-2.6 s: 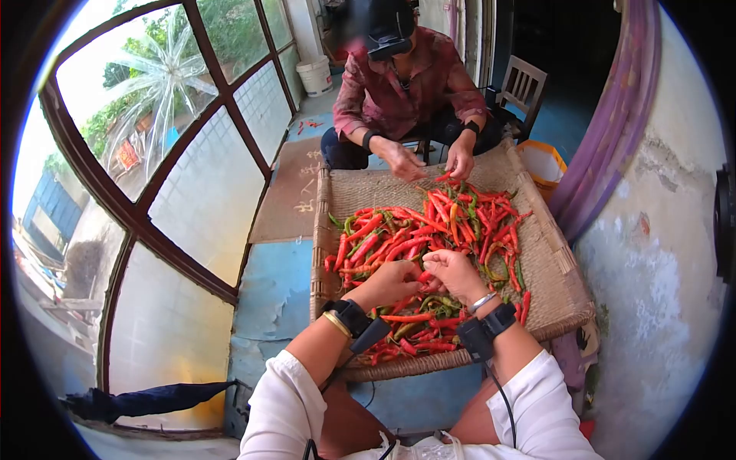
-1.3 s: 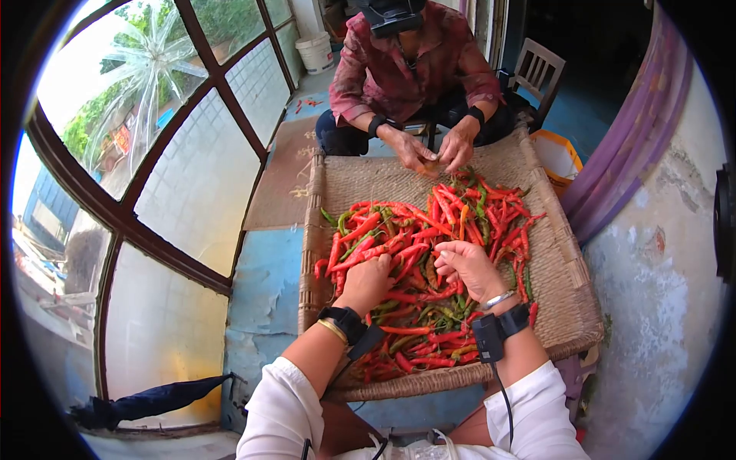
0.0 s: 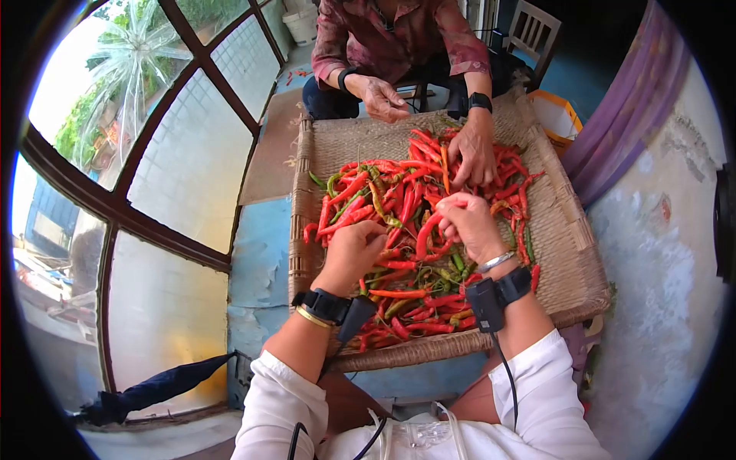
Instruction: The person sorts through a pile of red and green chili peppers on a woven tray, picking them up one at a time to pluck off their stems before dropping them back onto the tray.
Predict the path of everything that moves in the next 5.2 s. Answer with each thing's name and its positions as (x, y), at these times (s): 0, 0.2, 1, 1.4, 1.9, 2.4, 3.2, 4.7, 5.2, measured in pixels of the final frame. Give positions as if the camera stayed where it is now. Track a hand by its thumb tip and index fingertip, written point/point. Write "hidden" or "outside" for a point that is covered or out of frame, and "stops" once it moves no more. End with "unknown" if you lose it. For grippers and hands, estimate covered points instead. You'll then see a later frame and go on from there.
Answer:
curved red chili pepper: (425, 232) (453, 145) hidden hidden hidden hidden hidden hidden hidden
left hand: (385, 237)/(383, 233) (381, 254)/(377, 242) (407, 259)/(405, 253) (408, 262)/(404, 236) (386, 265)/(383, 254) (408, 261)/(405, 253) (374, 241)/(364, 230) (389, 241)/(400, 222) (397, 232)/(398, 218)
right hand: (440, 204)/(437, 208) (477, 170)/(467, 166) (407, 240)/(405, 238) (419, 226)/(419, 230) (435, 204)/(426, 202) (407, 243)/(404, 236) (428, 217)/(421, 213) (435, 221)/(427, 219) (413, 240)/(416, 221)

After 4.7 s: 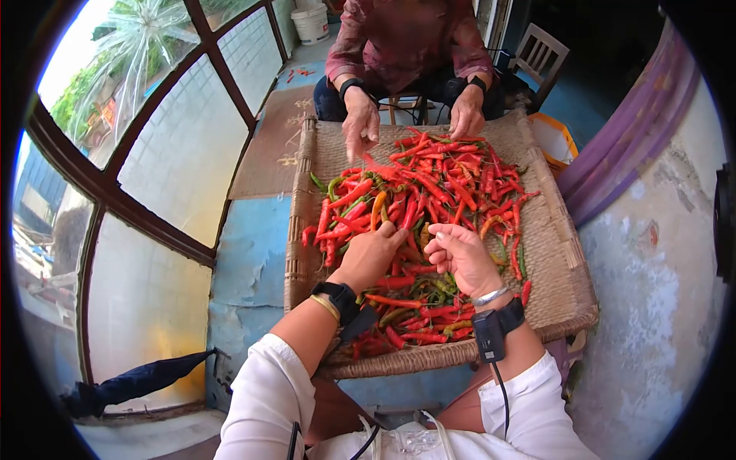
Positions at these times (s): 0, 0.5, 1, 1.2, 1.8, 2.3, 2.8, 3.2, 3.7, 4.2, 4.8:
yellow-green chili pepper: hidden hidden (430, 237) (462, 191) hidden hidden hidden hidden hidden hidden hidden
red chili pepper: hidden hidden hidden hidden (425, 242) (485, 183) (485, 183) hidden hidden hidden hidden
left hand: (391, 249)/(403, 231) (401, 240)/(403, 227) (410, 249)/(405, 238) (374, 231)/(368, 217) (391, 247)/(392, 235) (371, 266)/(382, 257) (400, 259)/(400, 248) (412, 267)/(409, 256) (395, 267)/(397, 257) (386, 289)/(383, 281) (403, 273)/(404, 263)
right hand: (442, 233)/(433, 230) (417, 250)/(420, 231) (449, 226)/(444, 226) (482, 211)/(471, 214) (421, 242)/(414, 245) (470, 210)/(458, 212) (409, 250)/(404, 244) (411, 257)/(412, 252) (470, 206)/(468, 204) (441, 222)/(434, 219) (414, 252)/(412, 248)

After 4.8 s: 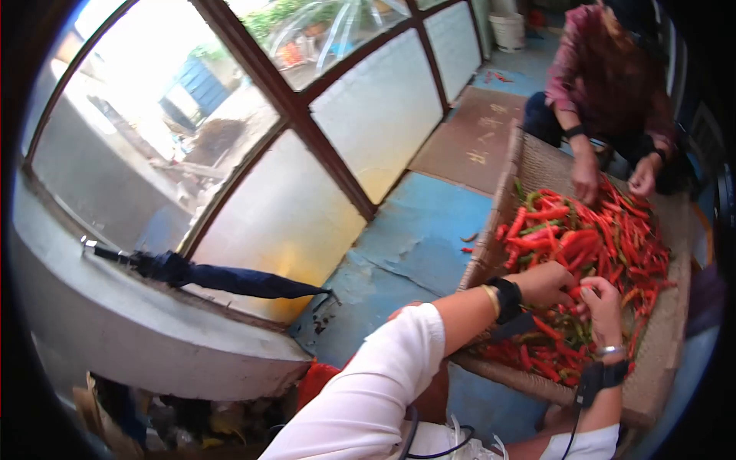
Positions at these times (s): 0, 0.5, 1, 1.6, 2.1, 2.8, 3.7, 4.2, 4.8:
red chili pepper: (577, 293) (634, 247) hidden hidden hidden hidden hidden hidden hidden
long red chili pepper: hidden hidden hidden hidden hidden hidden (584, 274) (642, 228) hidden
left hand: (566, 302)/(570, 294) (555, 254)/(562, 240) (574, 272)/(575, 264) (558, 299)/(563, 291) (560, 270)/(581, 256) (559, 278)/(568, 254) (581, 272)/(583, 267) (562, 270)/(559, 264) (549, 272)/(549, 268)
right hand: (584, 287)/(582, 283) (646, 264)/(641, 261) (589, 278)/(580, 283) (624, 271)/(614, 271) (599, 274)/(593, 269) (580, 285)/(587, 270) (587, 278)/(591, 266) (651, 263)/(642, 260) (580, 282)/(576, 276)

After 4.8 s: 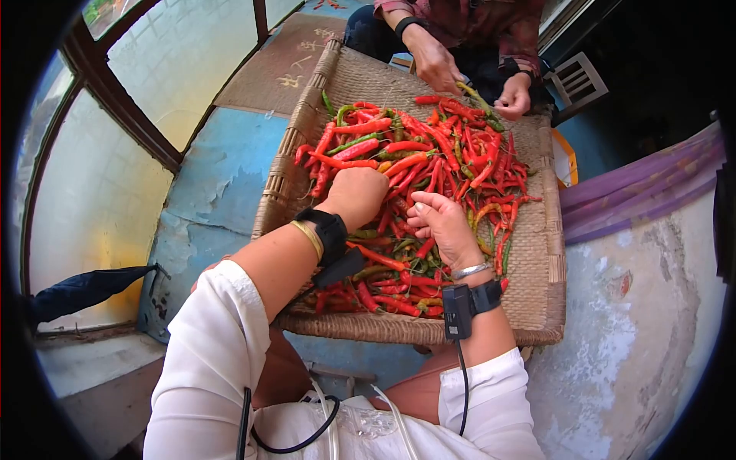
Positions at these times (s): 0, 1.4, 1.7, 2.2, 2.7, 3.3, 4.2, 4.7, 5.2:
orange-red chili pepper: hidden hidden hidden hidden hidden (416, 237) (482, 166) stops
left hand: (374, 194)/(373, 190) (372, 248)/(375, 241) (373, 244)/(369, 230) (415, 237)/(417, 210) (376, 255)/(377, 245) (405, 246)/(407, 236) (369, 243)/(364, 235) (397, 224)/(397, 221) (363, 229)/(358, 217)
right hand: (418, 203)/(412, 196) (435, 195)/(432, 191) (411, 222)/(416, 209) (419, 216)/(418, 219) (486, 195)/(479, 188) (422, 242)/(421, 230) (432, 217)/(429, 214) (421, 230)/(417, 226) (473, 194)/(464, 185)

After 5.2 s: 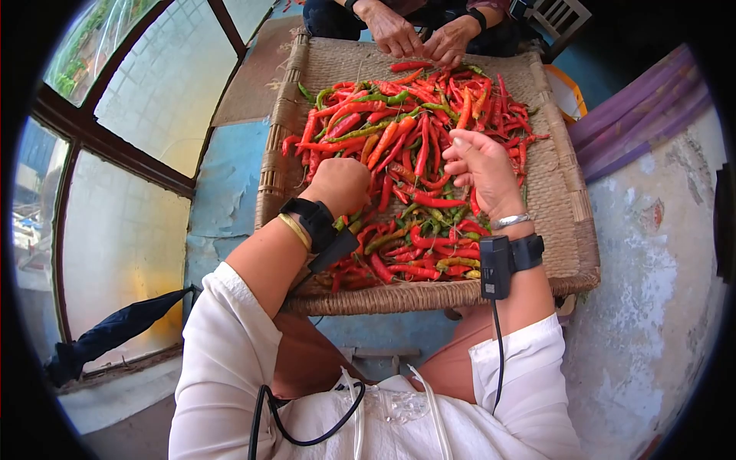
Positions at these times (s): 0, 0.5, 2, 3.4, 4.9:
left hand: (363, 202)/(356, 192) (395, 167)/(389, 173) (418, 184)/(412, 180) (404, 179)/(403, 171) (406, 191)/(393, 188)
right hand: (458, 139)/(451, 134) (412, 174)/(412, 169) (420, 163)/(421, 170) (409, 167)/(409, 165) (418, 157)/(419, 158)

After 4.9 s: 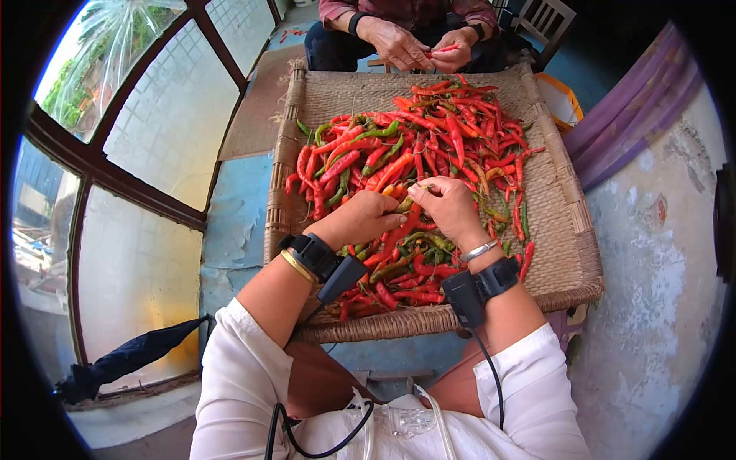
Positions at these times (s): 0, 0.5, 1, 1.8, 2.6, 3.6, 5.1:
olive-green chili pepper: (408, 201) (465, 132) (458, 153) hidden hidden hidden hidden
orange chili pepper: hidden hidden hidden hidden (412, 205) (457, 123) (457, 123)
left hand: (403, 222)/(392, 219) (397, 221)/(391, 219) (407, 201)/(403, 199) (386, 205)/(376, 200) (395, 222)/(398, 204) (397, 213)/(396, 207) (395, 209)/(402, 191)
right hand: (411, 188)/(413, 189) (494, 141)/(481, 139) (405, 196)/(404, 192) (442, 165)/(434, 170) (431, 174)/(426, 182) (436, 177)/(434, 180) (408, 195)/(406, 199)

